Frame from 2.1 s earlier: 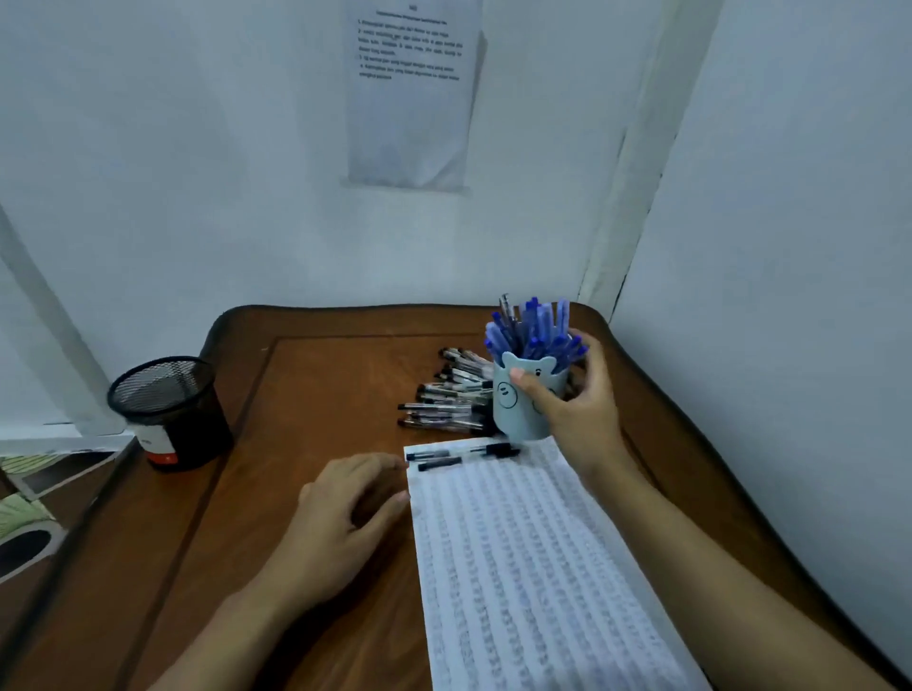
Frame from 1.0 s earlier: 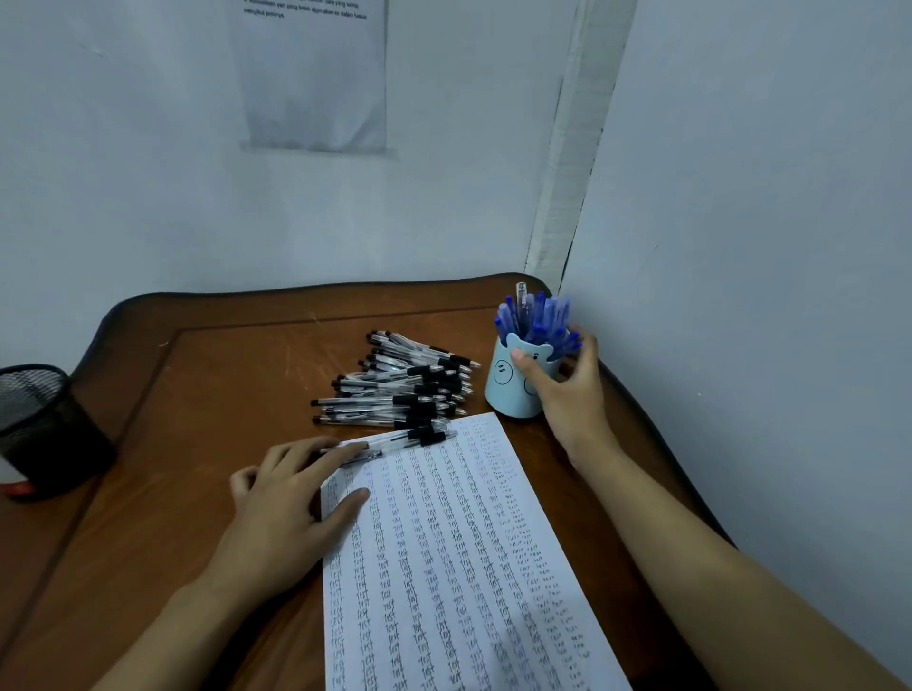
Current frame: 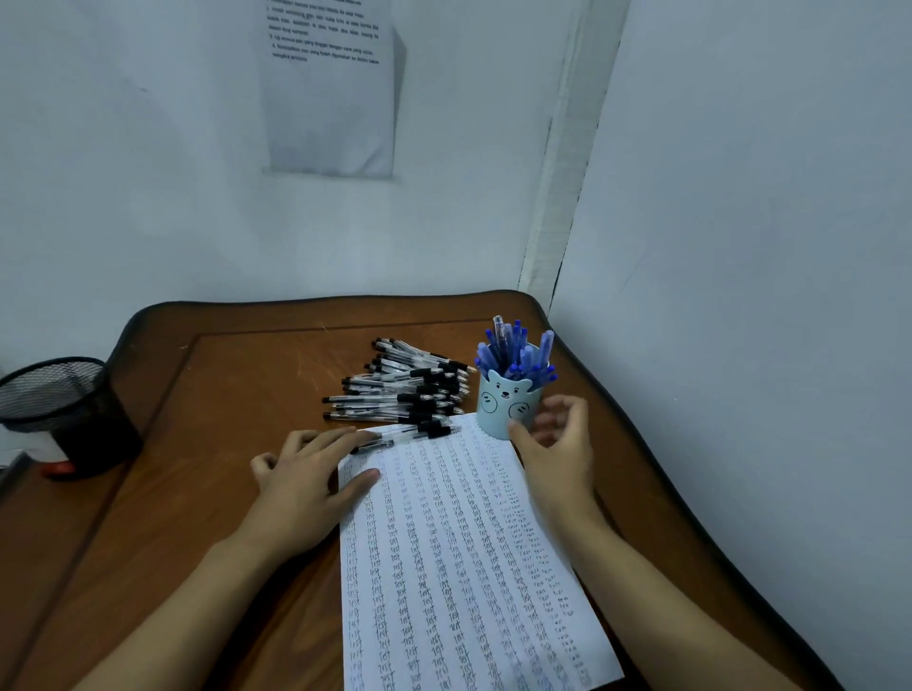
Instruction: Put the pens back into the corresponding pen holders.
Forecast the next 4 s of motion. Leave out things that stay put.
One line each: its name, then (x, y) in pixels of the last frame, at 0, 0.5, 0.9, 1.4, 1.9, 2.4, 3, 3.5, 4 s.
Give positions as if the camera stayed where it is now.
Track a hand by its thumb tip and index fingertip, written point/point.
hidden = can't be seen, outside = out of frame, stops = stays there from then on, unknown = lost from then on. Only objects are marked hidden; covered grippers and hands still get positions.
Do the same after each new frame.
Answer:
black mesh pen holder: (68, 419) (68, 419) (68, 419) (109, 410) (208, 439) (228, 443) (231, 443) (232, 439) (267, 442)
bunch of black pens: (388, 412) (388, 412) (388, 412) (388, 412) (379, 417) (375, 415) (371, 413) (373, 352) (304, 329)
left hand: (376, 471)/(374, 431) (175, 467)/(162, 462) (104, 447)/outside (139, 401)/(66, 386) (228, 449)/(181, 398) (248, 454)/(199, 399) (250, 459)/(196, 398) (253, 456)/(203, 395) (288, 458)/(251, 392)
right hand: (509, 421)/(538, 404) (375, 443)/(371, 414) (332, 442)/(337, 389) (359, 445)/(357, 383) (385, 437)/(373, 402) (389, 427)/(362, 391) (382, 423)/(370, 401) (319, 347)/(339, 351) (244, 313)/(254, 333)

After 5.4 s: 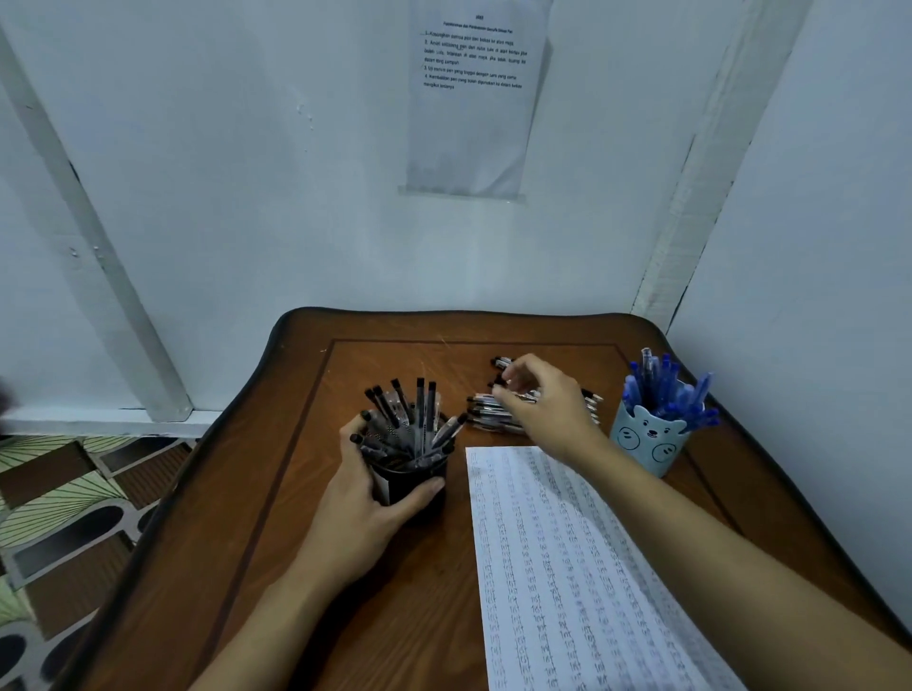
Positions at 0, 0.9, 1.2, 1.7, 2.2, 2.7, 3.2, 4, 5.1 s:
bunch of black pens: (494, 412) (486, 415) (488, 410) (495, 334) (454, 330) (433, 383) (426, 397) hidden hidden
left hand: (443, 484)/(387, 411) (440, 488)/(385, 417) (442, 488)/(388, 415) (447, 481)/(387, 407) (446, 482)/(391, 410) (446, 483)/(390, 412) (443, 481)/(382, 414) (441, 487)/(397, 431) (443, 490)/(372, 418)
right hand: (492, 387)/(499, 377) (495, 425)/(490, 412) (507, 419)/(490, 411) (479, 314)/(477, 304) (441, 311)/(439, 303) (412, 370)/(408, 362) (392, 394)/(423, 349) (355, 431)/(376, 375) (394, 405)/(396, 386)

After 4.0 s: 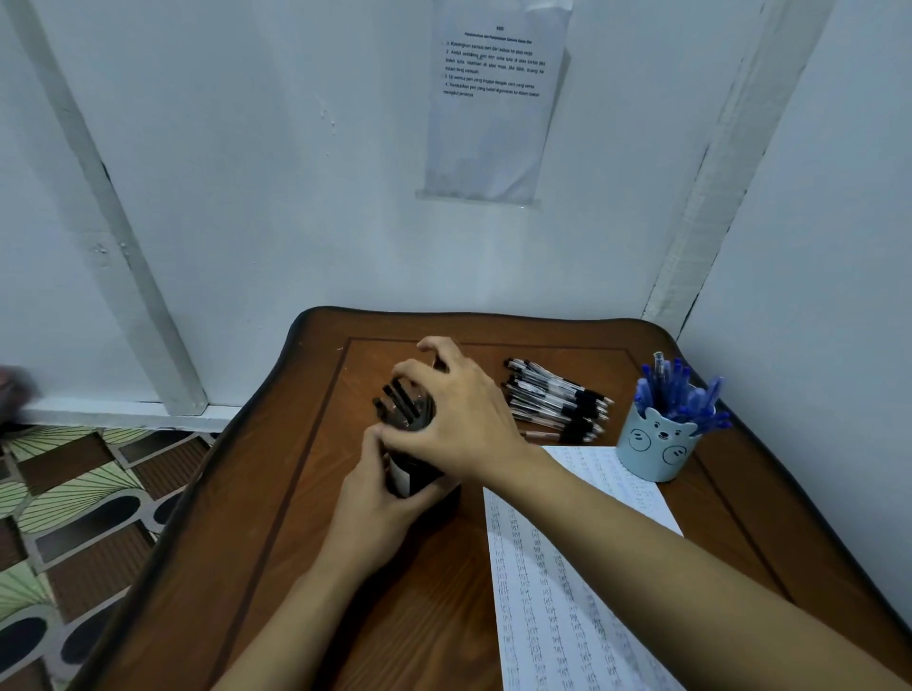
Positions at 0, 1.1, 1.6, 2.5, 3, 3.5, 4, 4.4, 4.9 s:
black mesh pen holder: (416, 473) (421, 464) (426, 466) (426, 461) (437, 459) (437, 468) (439, 472) stops
bunch of black pens: (553, 417) (553, 417) (553, 417) (553, 417) (526, 396) (523, 398) (519, 400) (560, 362) (563, 408)
left hand: (457, 481)/(415, 426) (460, 484)/(392, 413) (457, 483)/(407, 415) (458, 469)/(415, 409) (473, 472)/(422, 413) (446, 484)/(424, 429) stops
right hand: (376, 425)/(396, 372) (414, 400)/(416, 383) (398, 386)/(409, 381) (528, 434)/(532, 373) (527, 434)/(531, 395) (534, 421)/(526, 405) (537, 421)/(524, 415) (533, 359)/(530, 341) (511, 391)/(520, 386)

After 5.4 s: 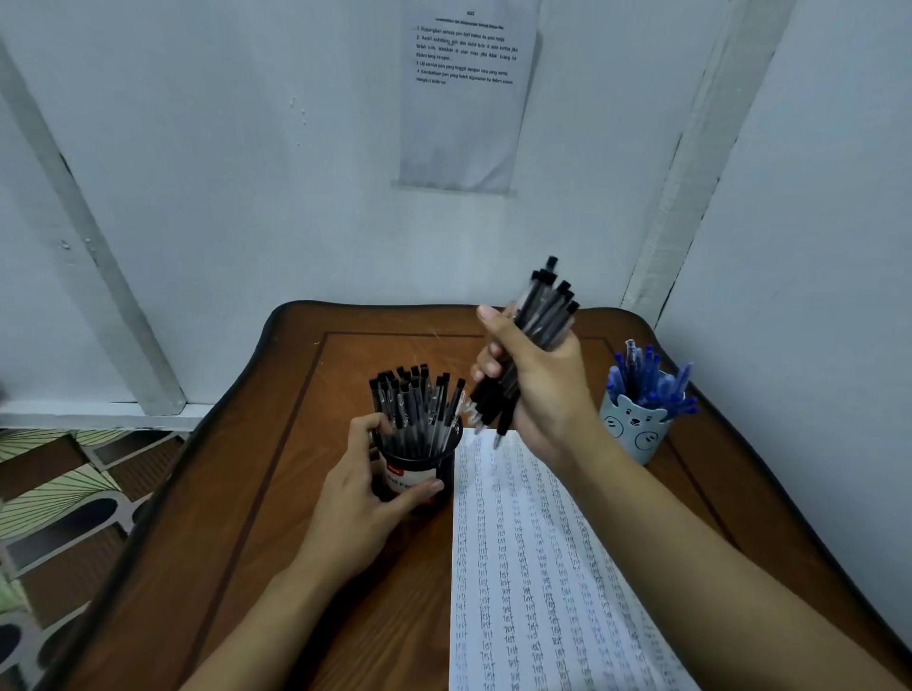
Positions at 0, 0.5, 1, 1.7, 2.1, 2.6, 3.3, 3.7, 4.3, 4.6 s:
bunch of black pens: (523, 346) (409, 376) (408, 389) (414, 437) hidden hidden hidden hidden hidden hidden
right hand: (481, 321)/(498, 329) (396, 353)/(419, 364) (405, 347)/(423, 327) (440, 354)/(431, 350) (380, 400)/(392, 337) (417, 382)/(409, 368) (407, 375)/(387, 339) (402, 374)/(409, 359) (358, 405)/(372, 368) (392, 355)/(394, 361)

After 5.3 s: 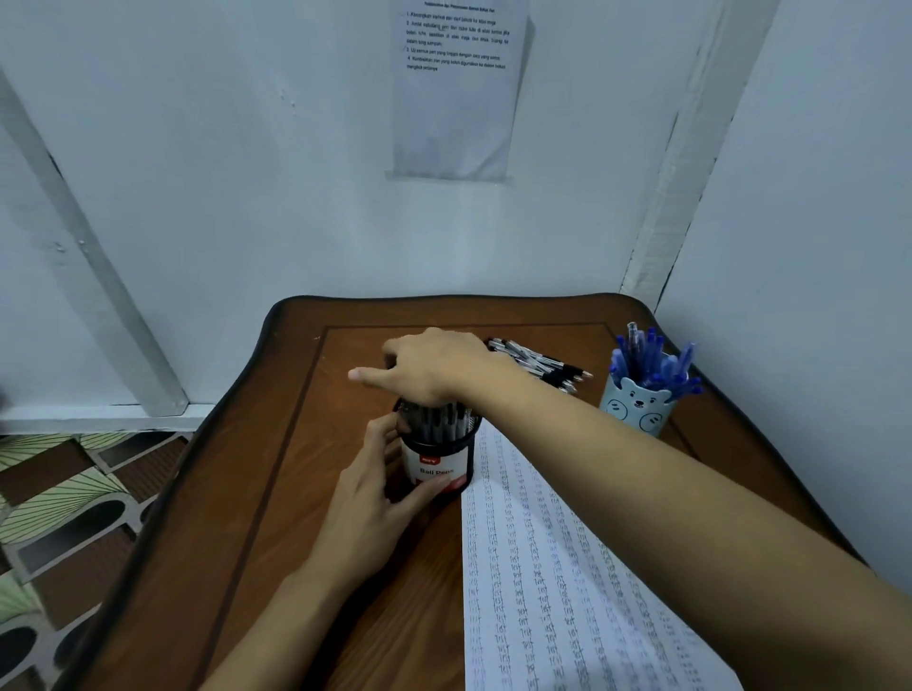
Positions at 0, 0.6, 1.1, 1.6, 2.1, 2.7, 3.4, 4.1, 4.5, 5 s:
black mesh pen holder: (437, 454) (436, 453) (429, 440) (414, 412) (414, 408) (412, 410) (413, 418) (423, 446) stops
bunch of black pens: (540, 365) (540, 365) (540, 365) (540, 365) (489, 299) (487, 307) (499, 224) (650, 398) (623, 428) (618, 436)
left hand: (449, 479)/(416, 422) (445, 470)/(432, 428) (437, 454)/(426, 410) (421, 427)/(412, 386) (419, 423)/(409, 383) (417, 423)/(407, 385) (416, 432)/(406, 396) (427, 462)/(423, 423) (429, 461)/(420, 429) (447, 453)/(421, 425)
right hand: (350, 367)/(388, 361) (429, 385)/(404, 362) (480, 337)/(470, 323) (501, 376)/(516, 343) (496, 369)/(518, 336) (501, 380)/(516, 349) (486, 345)/(505, 340) (498, 396)/(522, 393) (490, 410)/(512, 414) (487, 405)/(508, 413)

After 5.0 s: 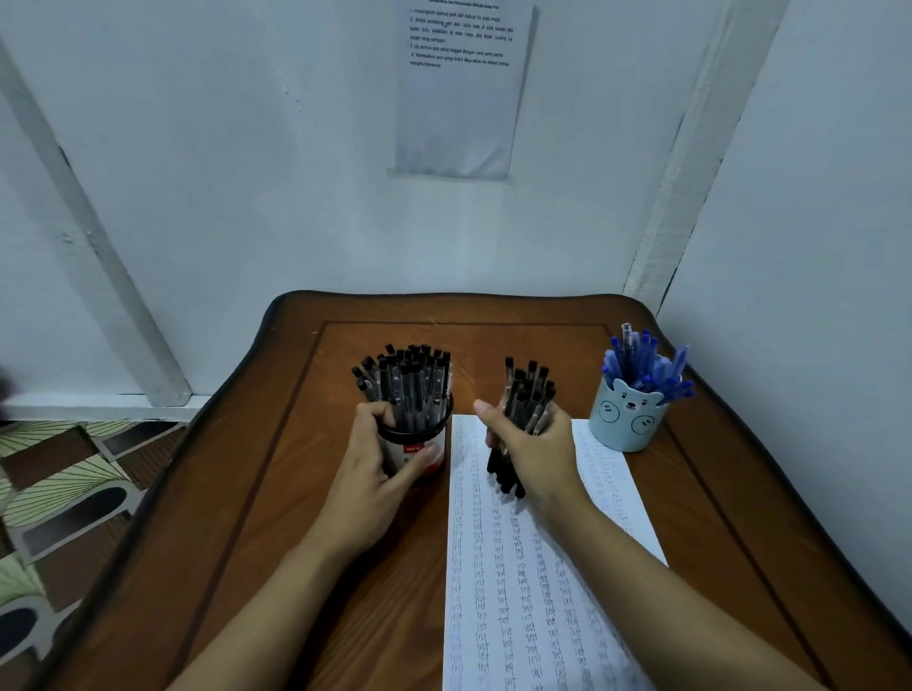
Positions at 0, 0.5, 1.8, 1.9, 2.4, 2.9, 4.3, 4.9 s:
bunch of black pens: (519, 426) (520, 402) (417, 359) (413, 363) (423, 351) (425, 360) (399, 377) (393, 382)
left hand: (433, 450)/(409, 421) (432, 455)/(414, 424) (424, 460)/(411, 423) (424, 460)/(412, 424) (426, 460)/(414, 420) (421, 457)/(385, 436) (439, 447)/(382, 395) (431, 450)/(385, 420)
right hand: (475, 403)/(498, 412) (483, 380)/(500, 390) (390, 344)/(431, 349) (376, 354)/(429, 348) (409, 337)/(451, 279) (406, 334)/(437, 328) (410, 336)/(404, 342) (382, 389)/(403, 358)

